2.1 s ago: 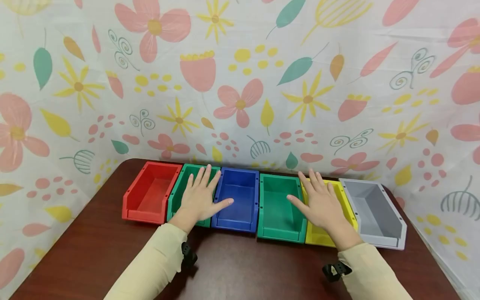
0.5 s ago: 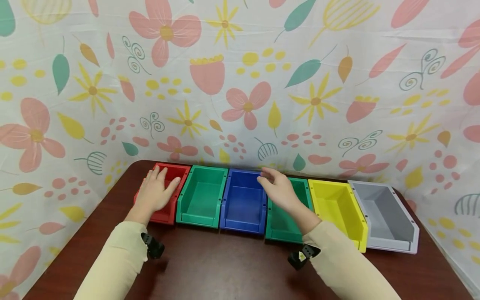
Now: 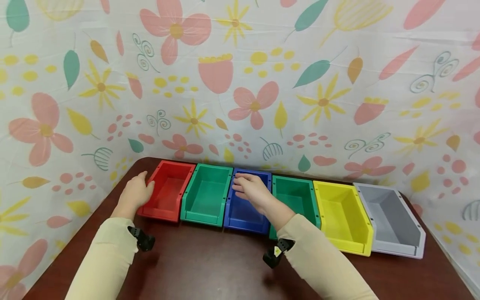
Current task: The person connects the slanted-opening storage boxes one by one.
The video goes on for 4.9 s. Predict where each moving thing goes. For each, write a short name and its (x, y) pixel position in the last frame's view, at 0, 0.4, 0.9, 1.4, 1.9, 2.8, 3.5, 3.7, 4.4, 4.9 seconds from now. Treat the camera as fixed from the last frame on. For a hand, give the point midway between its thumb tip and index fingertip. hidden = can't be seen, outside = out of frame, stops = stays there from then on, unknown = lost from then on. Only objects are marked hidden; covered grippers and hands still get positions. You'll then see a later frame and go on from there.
left hand: (158, 177) (158, 180) (167, 182) (161, 182) stops
right hand: (244, 177) (235, 174) (246, 176) (234, 190) (240, 183) (237, 180) (198, 173) stops

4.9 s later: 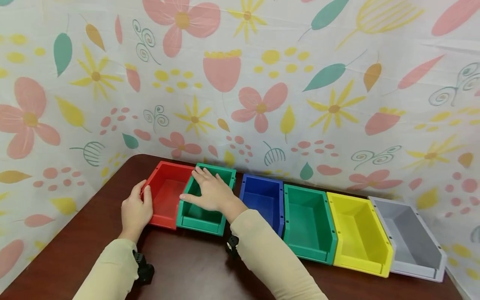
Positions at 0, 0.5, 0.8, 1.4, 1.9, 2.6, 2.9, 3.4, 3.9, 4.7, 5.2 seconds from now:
red storage bin: (167, 193) (170, 192) (171, 191) (174, 189) (174, 189) (169, 192) (167, 194) (162, 192) (162, 192) (162, 192) (155, 187)
blue storage bin: (263, 205) (263, 205) (263, 205) (263, 205) (263, 205) (263, 205) (263, 205) (263, 205) (263, 205) (263, 205) (252, 207)
left hand: (154, 183) (155, 184) (155, 184) (154, 183) (154, 183) (154, 183) (154, 183) (160, 176) (200, 171) stops

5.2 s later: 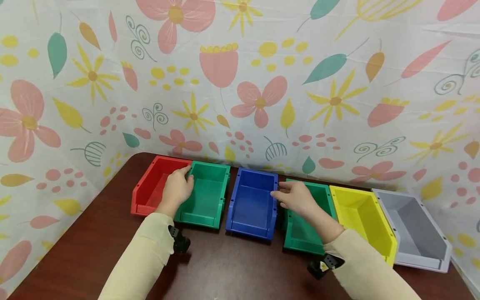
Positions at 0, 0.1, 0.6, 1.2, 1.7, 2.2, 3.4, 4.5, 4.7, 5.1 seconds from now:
blue storage bin: (253, 203) (254, 204) (256, 200) (253, 194) (251, 192) (251, 191) (248, 191) stops
right hand: (283, 187) (282, 188) (282, 186) (280, 183) (277, 180) (278, 179) (278, 182) (242, 175) (236, 176) (234, 177)

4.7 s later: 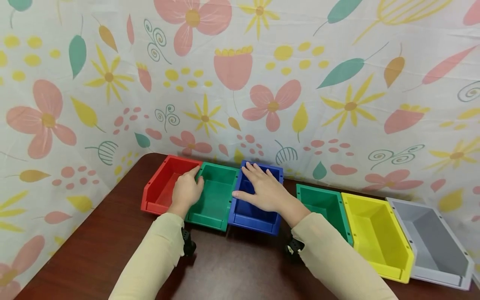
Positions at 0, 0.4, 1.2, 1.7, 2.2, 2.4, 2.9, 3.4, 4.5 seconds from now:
left hand: (209, 171) (209, 171) (209, 172) (209, 171) (209, 171) (209, 171) (209, 171) (209, 171) (240, 176)

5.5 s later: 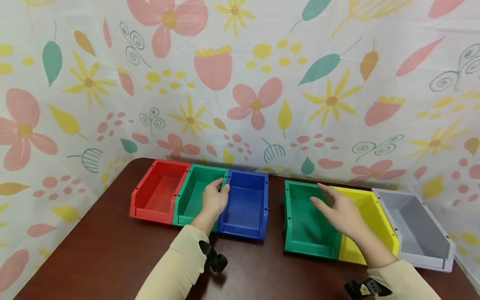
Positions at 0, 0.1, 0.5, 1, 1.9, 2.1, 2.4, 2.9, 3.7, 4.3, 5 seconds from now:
green storage bin: (311, 218) (311, 218) (309, 218) (297, 218) (293, 203) (293, 201) (292, 201) (290, 200) stops
right hand: (323, 190) (329, 191) (334, 190) (323, 202) (323, 191) (322, 189) (321, 188) (319, 185) (286, 183) (271, 190) (272, 191)

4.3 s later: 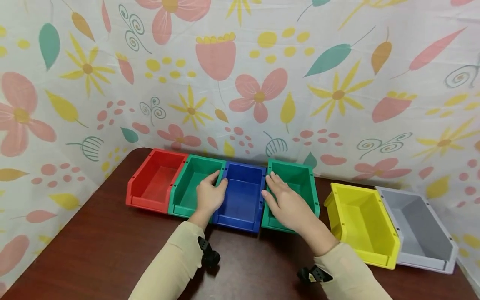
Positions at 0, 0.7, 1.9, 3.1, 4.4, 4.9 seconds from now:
blue storage bin: (241, 197) (241, 197) (240, 196) (239, 196) (223, 196) (223, 196)
green storage bin: (290, 196) (284, 198) (285, 200) (281, 208) stops
left hand: (230, 174) (230, 173) (230, 174) (230, 173) (228, 171) (258, 180)
right hand: (272, 185) (273, 187) (270, 193) (289, 192) (366, 200) (371, 201)

